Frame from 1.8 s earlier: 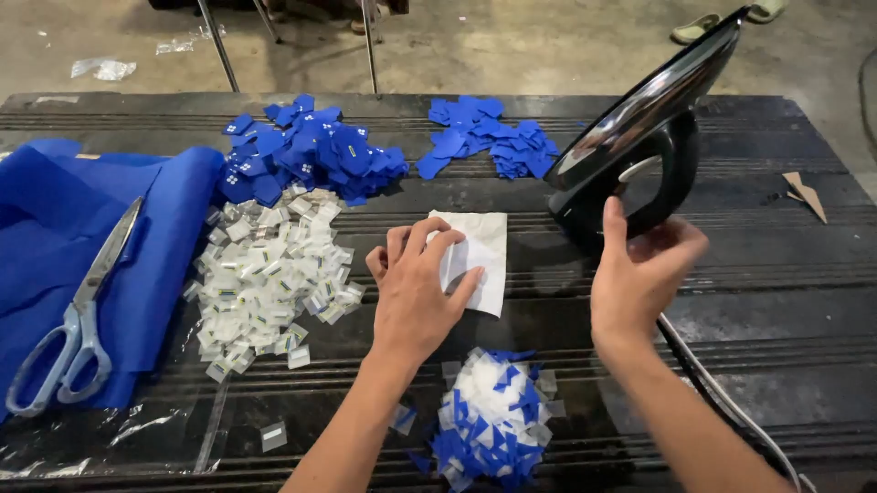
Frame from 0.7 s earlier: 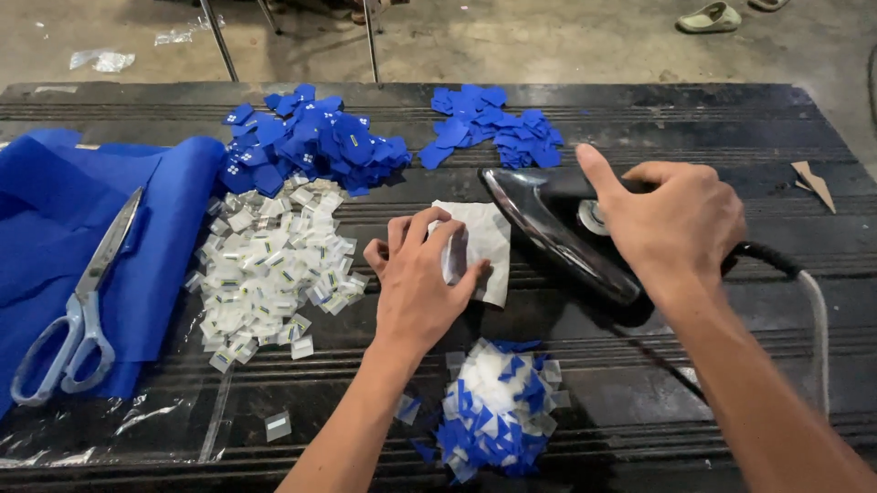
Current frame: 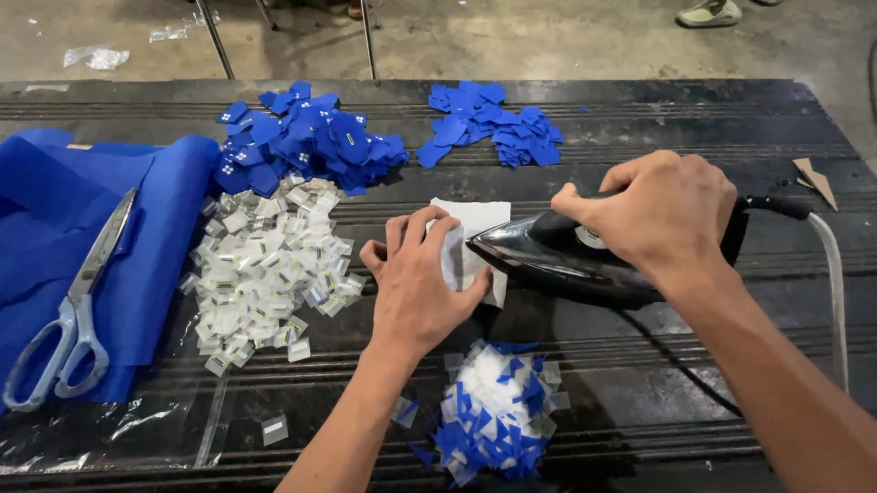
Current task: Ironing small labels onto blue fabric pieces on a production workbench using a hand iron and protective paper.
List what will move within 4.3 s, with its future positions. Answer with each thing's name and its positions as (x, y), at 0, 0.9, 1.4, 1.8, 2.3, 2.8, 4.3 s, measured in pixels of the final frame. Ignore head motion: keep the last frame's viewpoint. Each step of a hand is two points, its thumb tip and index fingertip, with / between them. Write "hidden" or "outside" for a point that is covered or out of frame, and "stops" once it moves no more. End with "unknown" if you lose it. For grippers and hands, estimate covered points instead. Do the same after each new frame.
black clothes iron: (596, 251) (596, 245) (594, 250) (599, 251) (601, 148) (635, 132) (650, 138)
left hand: (486, 270)/(458, 232) (485, 271)/(458, 233) (484, 271)/(458, 233) (486, 270)/(458, 233) (486, 274)/(457, 239) (487, 275)/(456, 233) (472, 297)/(476, 230)
right hand: (560, 186)/(605, 227) (559, 183)/(597, 216) (560, 185)/(597, 223) (564, 186)/(608, 227) (608, 125)/(651, 154) (634, 182)/(662, 173) (532, 238)/(534, 216)

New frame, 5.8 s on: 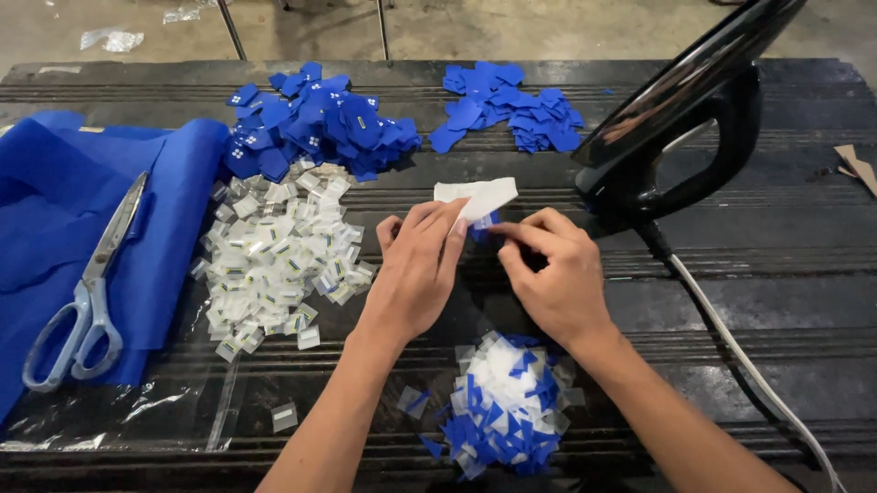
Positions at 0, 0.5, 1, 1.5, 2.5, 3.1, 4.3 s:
white protective paper: (469, 205) (430, 212) (410, 217) stops
clear label film: (484, 220) (490, 227) (494, 227) (495, 223) (494, 227) (492, 228) (486, 309)
left hand: (463, 227)/(472, 214) (458, 242)/(433, 222) (434, 218)/(432, 206) (480, 243)/(484, 191) (472, 240)/(476, 193) (471, 241)/(475, 194) (460, 230)/(477, 225)
right hand: (508, 238)/(488, 228) (500, 240)/(501, 233) (505, 232)/(508, 211) (498, 246)/(497, 201) (497, 246)/(498, 207) (497, 229)/(499, 215) (480, 303)/(495, 297)

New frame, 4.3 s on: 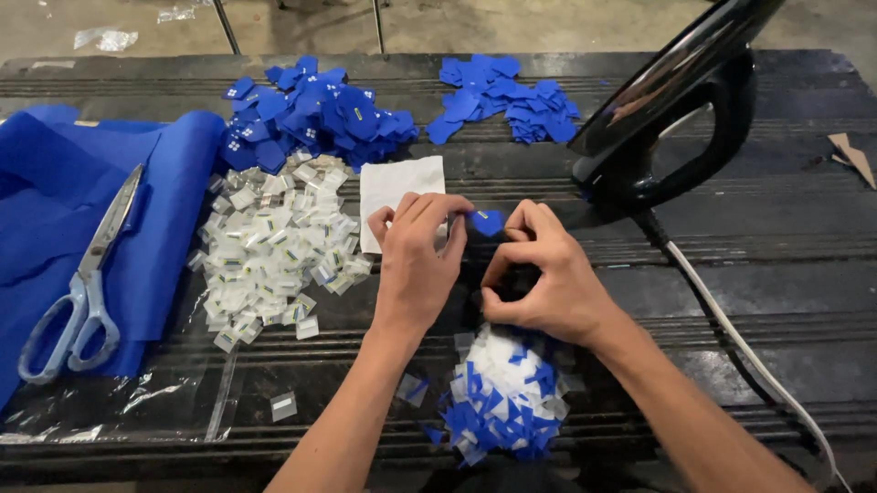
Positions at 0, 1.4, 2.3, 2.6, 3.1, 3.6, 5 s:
small blue fabric piece: (486, 222) (493, 212) (499, 215) (500, 216) (498, 215) (499, 214) (345, 101)
left hand: (457, 218)/(475, 212) (486, 219)/(482, 226) (488, 224)/(489, 231) (488, 225)/(489, 231) (487, 225)/(485, 231) (488, 224)/(487, 232) (344, 110)/(332, 109)
right hand: (479, 290)/(493, 284) (501, 232)/(500, 236) (494, 234)/(506, 239) (496, 245)/(500, 233) (502, 235)/(509, 235) (496, 232)/(497, 233) (501, 239)/(493, 223)

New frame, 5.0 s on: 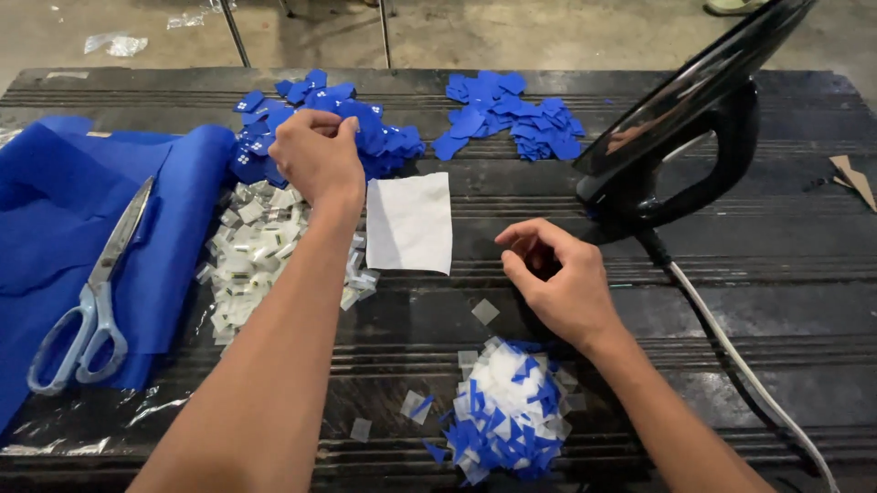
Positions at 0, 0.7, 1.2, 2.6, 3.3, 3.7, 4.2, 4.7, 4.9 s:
small blue fabric piece: (449, 145) (459, 147) (466, 152) (519, 228) (491, 236) stops
left hand: (353, 127)/(341, 126) (473, 179)/(464, 164) (479, 175)/(471, 176) (502, 225)/(489, 202) (483, 252)/(484, 221) (482, 252)/(478, 248) stops
right hand: (507, 259)/(499, 244) (502, 260)/(496, 244) (500, 260)/(496, 243) (523, 229)/(530, 192) (503, 240)/(496, 232) (506, 244)/(504, 231) stops

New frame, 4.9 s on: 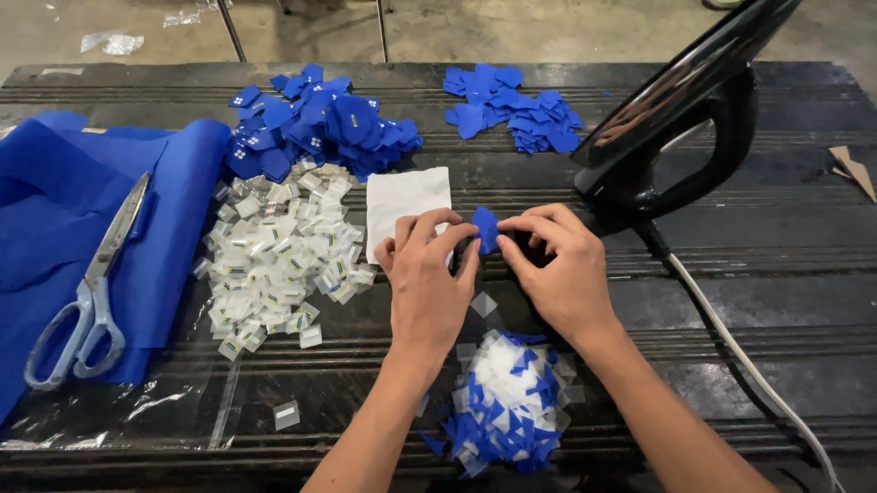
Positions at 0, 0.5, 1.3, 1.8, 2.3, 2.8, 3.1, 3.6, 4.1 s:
clear label film: hidden hidden (323, 241) (467, 202) (501, 221) (506, 224) (504, 221) (495, 219) (491, 235)
left hand: (475, 240)/(473, 236) (430, 231)/(434, 216) (324, 241)/(326, 234) (460, 198)/(471, 185) (493, 222)/(499, 209) (498, 221)/(500, 214) (497, 217)/(505, 204) (490, 226)/(486, 188) (482, 228)/(474, 154)
right hand: (501, 238)/(501, 226) (510, 231)/(504, 220) (512, 231)/(503, 221) (515, 222)/(510, 206) (498, 235)/(505, 218) (500, 233)/(511, 217) (495, 243)/(512, 218) (489, 245)/(496, 222) (492, 252)/(495, 238)

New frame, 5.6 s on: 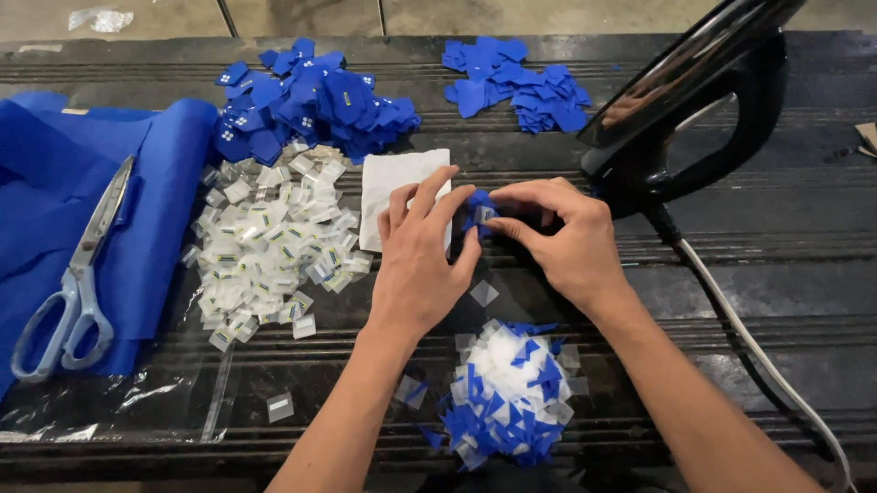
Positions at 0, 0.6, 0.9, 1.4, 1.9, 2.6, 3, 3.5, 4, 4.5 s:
left hand: (474, 234)/(473, 196) (473, 233)/(472, 201) (473, 234)/(471, 200) (475, 233)/(473, 201) (474, 232)/(470, 202) (474, 235)/(470, 201) (475, 234)/(471, 199) (473, 233)/(469, 199) (475, 233)/(469, 201) (454, 225)/(454, 193)

